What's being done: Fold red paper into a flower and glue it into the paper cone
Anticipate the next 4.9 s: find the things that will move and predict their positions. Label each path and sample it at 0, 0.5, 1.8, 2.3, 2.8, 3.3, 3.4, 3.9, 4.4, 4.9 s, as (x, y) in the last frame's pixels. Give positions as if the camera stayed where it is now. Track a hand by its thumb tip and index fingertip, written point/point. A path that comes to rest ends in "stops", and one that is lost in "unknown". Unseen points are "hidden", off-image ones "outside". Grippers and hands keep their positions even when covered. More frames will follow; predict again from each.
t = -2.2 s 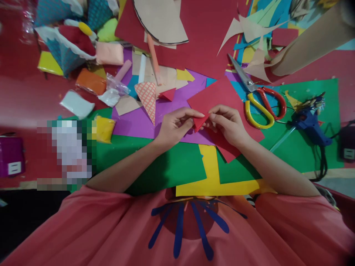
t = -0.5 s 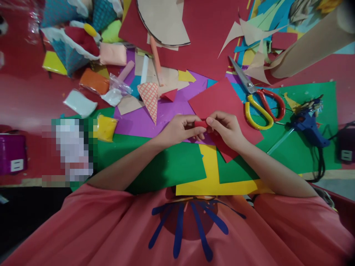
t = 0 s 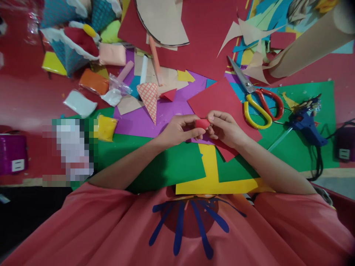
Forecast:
folded red paper piece: (202, 123) (205, 116) (200, 112) (195, 114) (194, 117) (190, 115) (190, 117) (193, 119) stops
blue hot glue gun: (306, 122) (306, 122) (305, 121) (303, 116) (300, 106) (235, 109) (238, 109) (236, 109) stops
left hand: (209, 130)/(205, 130) (206, 122)/(197, 124) (196, 116)/(195, 114) (198, 114)/(190, 109) (199, 110)/(191, 111) (195, 106)/(187, 110) (196, 106)/(186, 111) (197, 109)/(187, 114) stops
right hand: (208, 116)/(210, 123) (213, 112)/(214, 115) (299, 133)/(322, 114) unknown

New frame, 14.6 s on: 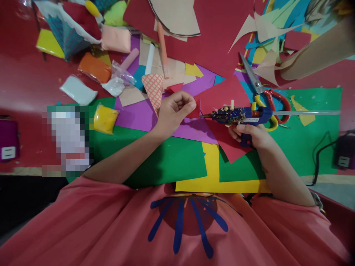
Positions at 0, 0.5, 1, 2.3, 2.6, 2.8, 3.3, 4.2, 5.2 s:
folded red paper piece: (196, 112) (196, 111) (196, 111) (197, 110) (203, 126) (202, 130) (203, 127) (201, 118) (201, 116)
folded red paper piece: (177, 88) (177, 88) (177, 88) (177, 88) (177, 88) (177, 88) (189, 71) (230, 116) (220, 108)
blue hot glue gun: (242, 117) (242, 117) (242, 117) hidden (319, 127) stops
left hand: (200, 100)/(192, 107) (198, 101)/(192, 107) (199, 100)/(191, 105) (200, 99)/(193, 103) (206, 121)/(200, 122) (206, 128)/(201, 129) (205, 124)/(200, 125) (206, 112)/(197, 114) (205, 109)/(195, 111)

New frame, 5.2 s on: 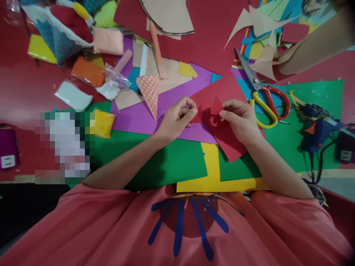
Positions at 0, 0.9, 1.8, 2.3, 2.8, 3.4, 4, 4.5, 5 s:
folded red paper piece: (217, 108) (211, 115) (207, 117) stops
right hand: (216, 112)/(221, 109) (211, 117)/(218, 114) (208, 122)/(210, 112) (209, 121)/(210, 111) (209, 122)/(209, 113) stops

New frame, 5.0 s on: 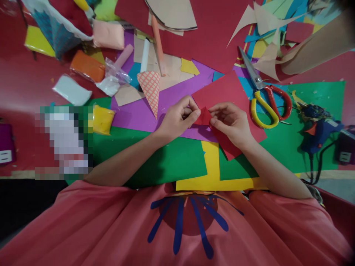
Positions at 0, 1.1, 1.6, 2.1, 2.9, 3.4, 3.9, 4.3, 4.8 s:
folded red paper piece: (207, 117) (207, 117) (207, 117) (207, 117) (211, 122) (215, 119) (215, 121) (214, 123) (213, 124)
left hand: (203, 112)/(194, 114) (202, 112)/(194, 113) (200, 112)/(194, 114) (201, 112)/(194, 113) (204, 113)/(198, 115) (197, 107)/(199, 106) (201, 122)/(204, 111) (206, 126)/(205, 114) (203, 123)/(203, 114)
right hand: (208, 120)/(209, 112) (208, 121)/(209, 114) (208, 121)/(208, 114) (208, 121)/(208, 114) (211, 117)/(211, 114) (215, 113)/(218, 108) (214, 116)/(217, 110) (214, 119)/(216, 113) (212, 119)/(214, 114)

